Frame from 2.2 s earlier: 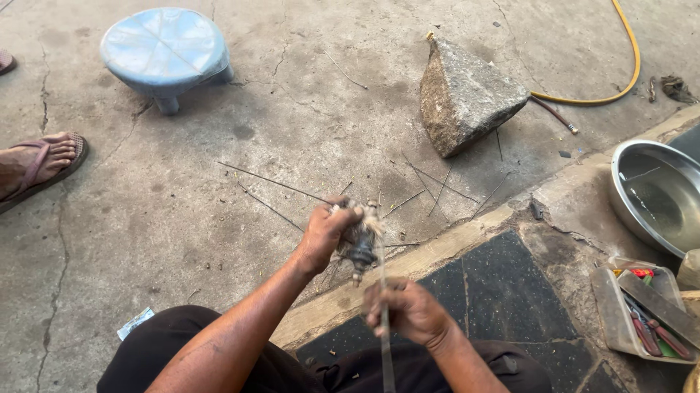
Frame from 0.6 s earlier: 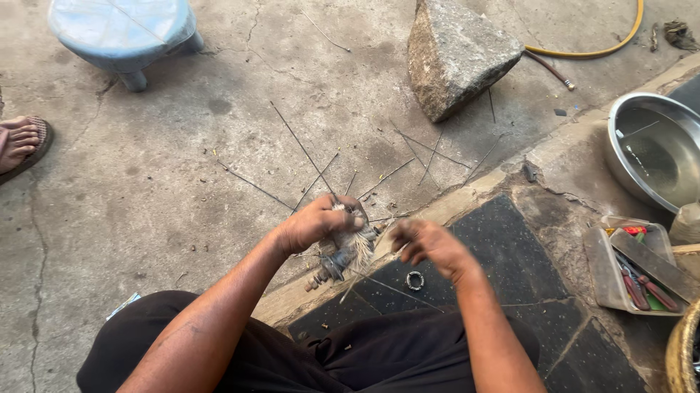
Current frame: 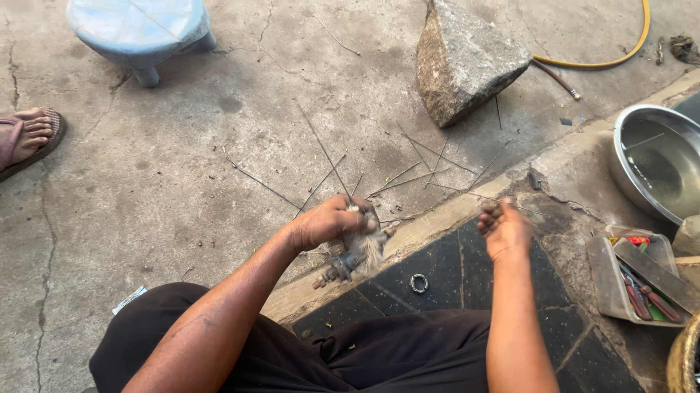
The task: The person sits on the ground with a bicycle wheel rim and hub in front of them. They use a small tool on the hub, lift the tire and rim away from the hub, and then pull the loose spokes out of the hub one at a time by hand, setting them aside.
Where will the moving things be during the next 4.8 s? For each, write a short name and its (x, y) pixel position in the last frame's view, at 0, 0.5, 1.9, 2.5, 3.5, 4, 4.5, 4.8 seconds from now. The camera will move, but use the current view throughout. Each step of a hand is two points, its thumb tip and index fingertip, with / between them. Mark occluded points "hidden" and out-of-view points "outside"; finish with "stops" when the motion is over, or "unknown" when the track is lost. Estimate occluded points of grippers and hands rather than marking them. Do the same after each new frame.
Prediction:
bicycle hub with spokes and bristle ring: (352, 257) (340, 213) (364, 182) (287, 143) (352, 219) (361, 210) (360, 200) (367, 201)
thin metal spoke: (462, 192) (408, 181) stops
thin dark metal spoke: (325, 153) (281, 139) (258, 183) (181, 182) (290, 137) (316, 286) (315, 277) (330, 309)
left hand: (373, 223)/(374, 230) (355, 172)/(353, 185) (352, 157)/(352, 159) (251, 120)/(263, 122) (369, 210)/(346, 201) (362, 256)/(355, 201) (349, 226)/(350, 190) (359, 234)/(361, 196)
right hand: (499, 191)/(490, 192) (413, 244)/(410, 244) (379, 230)/(390, 234) (425, 243)/(432, 234) (350, 259)/(376, 207) (359, 242)/(372, 230) (346, 273)/(360, 234) (336, 265)/(339, 255)

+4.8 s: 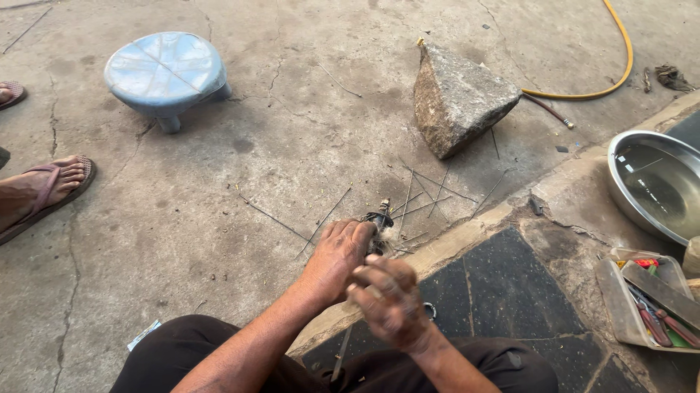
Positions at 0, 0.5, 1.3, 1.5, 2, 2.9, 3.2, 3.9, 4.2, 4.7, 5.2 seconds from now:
bicycle hub with spokes and bristle ring: (376, 233) (378, 240) (359, 237) (347, 229) (353, 229) (327, 215) (325, 213) (320, 197) (343, 214) (353, 218) (376, 239)
thin dark metal spoke: (343, 344) (385, 244) (439, 228) hidden hidden hidden hidden hidden hidden hidden hidden
thin metal spoke: hidden hidden hidden hidden hidden hidden hidden hidden (412, 236) (438, 227) (424, 192)
left hand: (369, 266)/(370, 228) (365, 269)/(376, 236) (339, 251)/(350, 224) (327, 257)/(336, 206) (360, 267)/(344, 208) (332, 232)/(312, 222) (314, 231)/(316, 213) (331, 214)/(321, 176) (348, 231)/(347, 198) (358, 236)/(358, 204) (371, 259)/(384, 226)
right hand: (348, 297)/(351, 287) (416, 247)/(415, 218) (481, 235)/(478, 230) (486, 244)/(494, 236) (385, 293)/(387, 265) (363, 303)/(364, 277) (365, 302)/(365, 277) (385, 259)/(381, 253) (419, 254)/(390, 238) (474, 233)/(465, 222) (405, 216)/(397, 213)

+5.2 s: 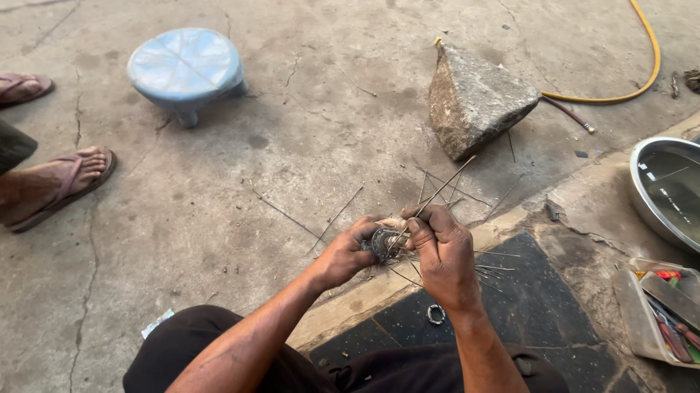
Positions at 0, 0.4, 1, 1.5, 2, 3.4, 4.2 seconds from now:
bicycle hub with spokes and bristle ring: (385, 241) (395, 250) (368, 212) (369, 212) (366, 212) (344, 200) (368, 214)
thin metal spoke: (435, 196) (447, 209) (404, 166) (376, 138) (385, 142) (353, 274) (359, 288)
left hand: (380, 261)/(394, 229) (382, 264)/(399, 236) (366, 232)/(368, 200) (365, 229)/(366, 200) (363, 228)/(364, 203) (347, 209)/(344, 193) (367, 229)/(366, 200)
right hand: (415, 220)/(408, 216) (420, 235)/(413, 233) (392, 241)/(394, 242) (375, 248)/(382, 241) (368, 255)/(379, 251) (367, 316)/(372, 317) (394, 237)/(403, 212)

